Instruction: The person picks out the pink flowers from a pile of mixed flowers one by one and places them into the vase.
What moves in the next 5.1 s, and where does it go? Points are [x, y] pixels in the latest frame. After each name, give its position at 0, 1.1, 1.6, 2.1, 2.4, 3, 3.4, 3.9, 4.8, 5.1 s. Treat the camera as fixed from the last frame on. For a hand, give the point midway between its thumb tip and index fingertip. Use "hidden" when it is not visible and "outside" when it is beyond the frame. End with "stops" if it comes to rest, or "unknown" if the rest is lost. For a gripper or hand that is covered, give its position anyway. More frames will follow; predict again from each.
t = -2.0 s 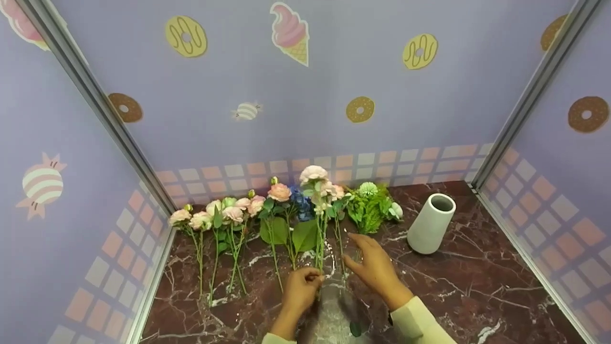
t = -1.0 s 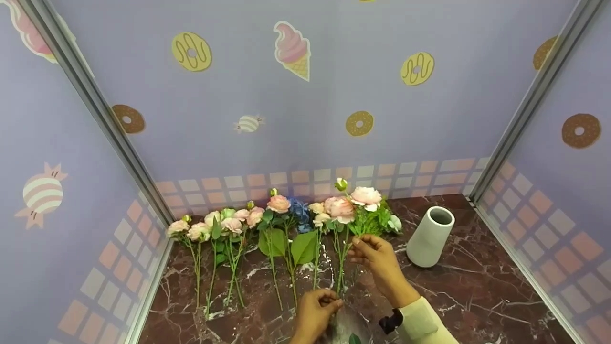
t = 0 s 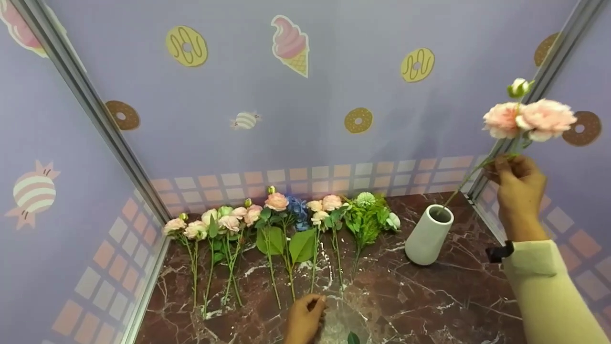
pink peony stem with bud: [511, 143] [469, 199] [479, 199] stops
peach-pink rose stem with leaves: [333, 223] [333, 223] [333, 223] [334, 224] [337, 223] [348, 216] [354, 215] [366, 212] [437, 167] [426, 182]
left hand: [324, 297] [324, 289] [338, 278] [331, 279] [331, 277] [344, 292] [349, 295] [349, 295] [336, 288] [334, 289]
right hand: [491, 155] [450, 210] [419, 256] [392, 266] [382, 259] [349, 235] [350, 232] [359, 232] [434, 184] [432, 197]

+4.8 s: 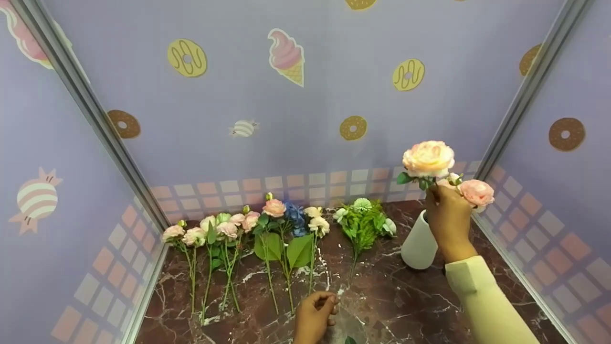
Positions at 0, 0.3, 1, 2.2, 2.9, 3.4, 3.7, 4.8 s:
peach-pink rose stem with leaves: [429, 172] [419, 187] [419, 201] stops
yellow-peach rose stem with bud: [316, 237] [316, 237] [316, 237] [319, 235] [345, 229] [362, 225] [448, 184] [478, 201]
left hand: [333, 292] [331, 293] [320, 293] [310, 292] [336, 306] [341, 310] [334, 308] [325, 309]
right hand: [426, 189] [425, 202] [424, 213] [372, 263] [343, 246] [355, 245] [418, 210] [454, 205]

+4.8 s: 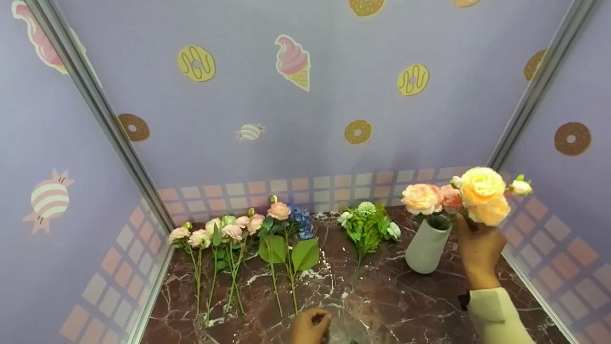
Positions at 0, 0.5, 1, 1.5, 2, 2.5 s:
yellow-peach rose stem with bud: [482, 204] [470, 211] [469, 210] [470, 207] [468, 210] [473, 215]
left hand: [329, 312] [323, 310] [292, 295] [278, 294] [272, 297] [283, 291]
right hand: [459, 208] [445, 220] [445, 224] [446, 223] [447, 225] [420, 242]

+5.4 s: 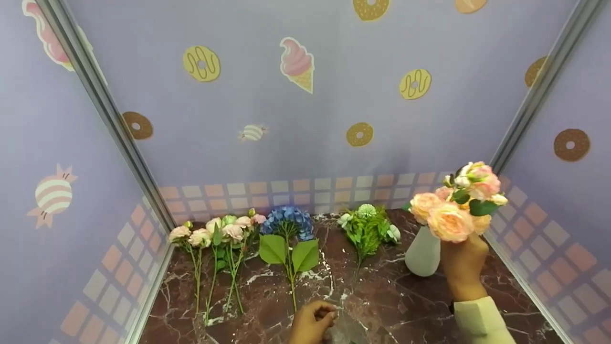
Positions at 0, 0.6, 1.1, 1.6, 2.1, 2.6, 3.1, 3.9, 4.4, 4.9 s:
peach-pink rose stem with bud and dark leaves: [463, 208] [451, 202] [449, 196] [439, 201] stops
pale pink peony stem with bud: [238, 247] [238, 247] [238, 247] [238, 247] [238, 247] [238, 247] [238, 247] [238, 239] [289, 220] [343, 235]
left hand: [333, 308] [331, 308] [327, 309] [327, 310] [297, 295] [253, 295] [227, 289] [247, 290] [296, 290] [326, 305]
right hand: [447, 221] [439, 223] [436, 217] [435, 224] [435, 224] [429, 231] [424, 236] [397, 247] [347, 255] [344, 244]

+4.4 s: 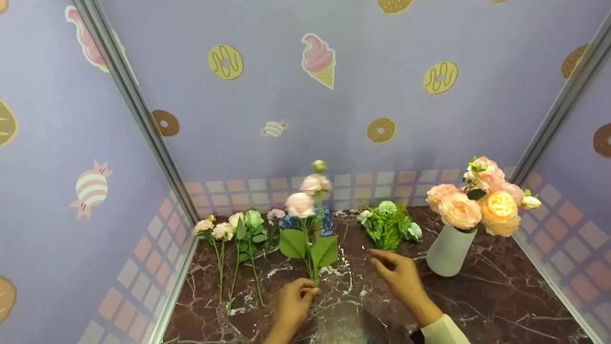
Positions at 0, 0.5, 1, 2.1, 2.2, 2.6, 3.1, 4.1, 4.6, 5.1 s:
pale pink peony stem with bud: [309, 215] [363, 232] [374, 235] [516, 198] [508, 200] [489, 207] [484, 206] [486, 218] stops
cream-blush single rose: [239, 244] [239, 244] [239, 244] [239, 244] [239, 244] [239, 244] [239, 244] [239, 244] [239, 243] [284, 212]
left hand: [316, 284] [346, 300] [356, 305] [336, 307] [336, 307] [335, 308] [330, 308] [232, 282] [230, 298] [278, 280]
right hand: [367, 251] [364, 240] [376, 247] [497, 211] [491, 215] [475, 219] [464, 220] [465, 235] [453, 245] [400, 251]

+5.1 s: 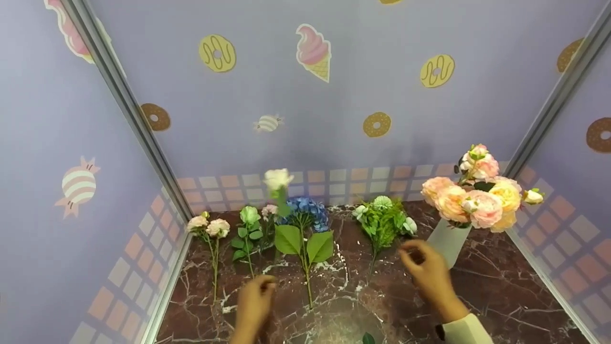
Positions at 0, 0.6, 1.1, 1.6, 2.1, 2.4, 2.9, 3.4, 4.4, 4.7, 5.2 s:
cream-blush single rose: [280, 208] [358, 218] [411, 210] [562, 189] [554, 214] [567, 217] [531, 213] [514, 205] [505, 183] [501, 181] [507, 198]
left hand: [273, 277] [341, 293] [343, 290] [306, 278] [302, 281] [301, 282] [298, 282] [297, 285] [295, 283] stops
right hand: [396, 246] [350, 252] [389, 242] [508, 209] [506, 218] [514, 221] [489, 220] [475, 217] [475, 210] [473, 207] [466, 209]

